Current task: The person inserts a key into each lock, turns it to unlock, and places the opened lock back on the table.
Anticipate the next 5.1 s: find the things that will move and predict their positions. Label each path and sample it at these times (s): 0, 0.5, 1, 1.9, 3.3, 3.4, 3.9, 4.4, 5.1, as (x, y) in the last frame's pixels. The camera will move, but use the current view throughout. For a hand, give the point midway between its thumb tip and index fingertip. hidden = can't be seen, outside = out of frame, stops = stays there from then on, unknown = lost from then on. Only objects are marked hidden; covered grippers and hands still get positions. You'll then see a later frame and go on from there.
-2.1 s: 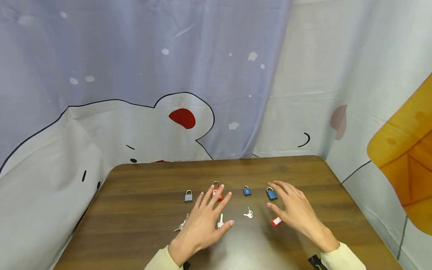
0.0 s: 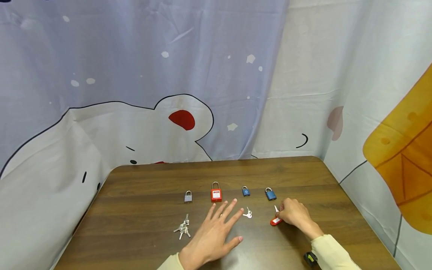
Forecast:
key with red tag: (276, 220) (278, 221) (279, 222) (273, 208) (249, 204) (247, 205) (241, 214) (240, 216) (237, 218)
right hand: (277, 213) (276, 213) (276, 212) (268, 199) (242, 195) (240, 197) (235, 206) (234, 209) (233, 206)

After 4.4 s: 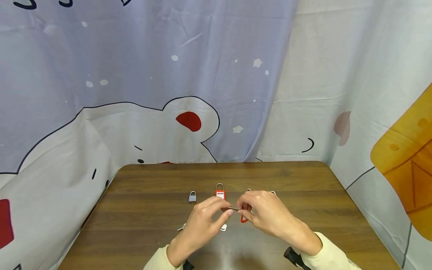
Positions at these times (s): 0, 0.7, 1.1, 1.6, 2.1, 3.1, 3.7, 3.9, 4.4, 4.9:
key with red tag: (243, 217) (240, 218) (238, 221) (241, 223) (242, 222) (267, 212) (282, 209) (287, 208) (292, 208) (291, 208)
left hand: (230, 207) (227, 210) (227, 210) (226, 211) (229, 208) (228, 203) (238, 197) (245, 194) (261, 188) (274, 193)
right hand: (237, 210) (236, 206) (234, 211) (233, 217) (237, 216) (263, 207) (277, 202) (282, 202) (288, 202) (287, 202)

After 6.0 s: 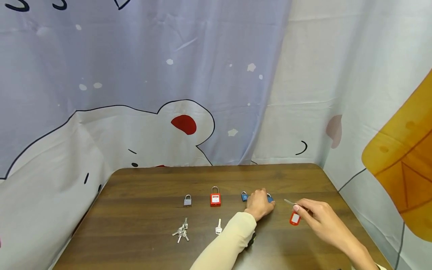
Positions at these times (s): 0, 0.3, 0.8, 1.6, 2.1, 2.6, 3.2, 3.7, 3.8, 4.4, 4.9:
key with red tag: (295, 215) (297, 219) (297, 220) (299, 222) (298, 219) (295, 214) (284, 206) (270, 201) (266, 201) (248, 201) (235, 206)
larger blue padlock: (270, 199) (270, 198) (272, 199) (274, 202) (278, 202) (274, 194) (253, 184) (238, 180) (234, 181) (221, 180) (215, 180)
left hand: (266, 197) (266, 197) (266, 199) (268, 204) (275, 205) (271, 195) (252, 185) (237, 181) (234, 181) (220, 178) (212, 178)
right hand: (290, 209) (292, 212) (292, 214) (293, 215) (293, 212) (290, 207) (281, 200) (266, 196) (262, 195) (245, 195) (232, 198)

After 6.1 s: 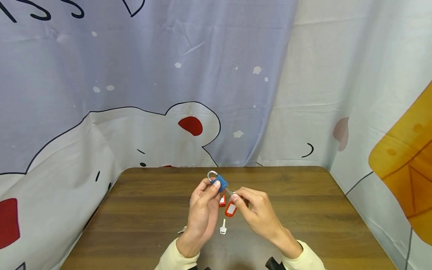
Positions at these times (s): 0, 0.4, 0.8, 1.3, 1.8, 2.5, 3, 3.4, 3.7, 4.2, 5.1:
key with red tag: (232, 206) (231, 207) (233, 209) (233, 211) (233, 214) (236, 214) (234, 212) (231, 211) (230, 217) (223, 230) hidden
larger blue padlock: (219, 182) (223, 185) (226, 187) (227, 187) (227, 187) (228, 188) (227, 188) (226, 190) (228, 200) (227, 211) (228, 210)
right hand: (230, 198) (230, 198) (232, 198) (232, 201) (231, 201) (231, 202) (230, 200) (238, 193) (234, 193) (229, 202) (233, 203)

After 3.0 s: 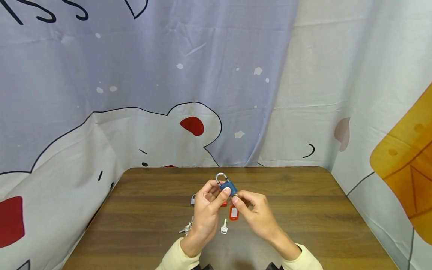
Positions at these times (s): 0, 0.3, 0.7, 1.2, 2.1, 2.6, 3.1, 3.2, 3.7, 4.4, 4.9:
key with red tag: (234, 211) (231, 209) (230, 214) (223, 228) hidden hidden hidden hidden hidden (216, 201) (246, 208)
larger blue padlock: (227, 187) (226, 189) (229, 198) (228, 209) (228, 209) (229, 209) (228, 209) (229, 210) (229, 207) (229, 192) (248, 191)
left hand: (226, 187) (225, 190) (227, 198) (228, 209) (228, 209) (225, 208) (224, 210) (224, 210) (225, 207) (229, 193) (246, 189)
right hand: (230, 199) (239, 192) (235, 192) (230, 201) (234, 202) (237, 204) (239, 211) (239, 211) (242, 199) (250, 203) (265, 204)

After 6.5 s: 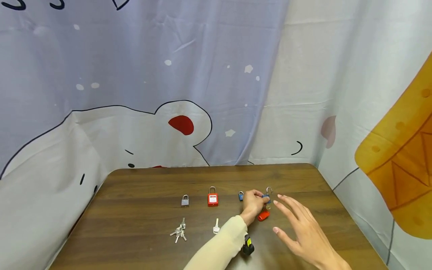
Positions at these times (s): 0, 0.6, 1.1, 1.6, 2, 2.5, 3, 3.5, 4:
left hand: (264, 196) (264, 199) (263, 198) (263, 194) (259, 185) (245, 189) (230, 196) (217, 200) (215, 205)
right hand: (272, 213) (275, 218) (274, 219) (275, 218) (271, 215) (261, 208) (254, 201) (245, 195) (240, 201)

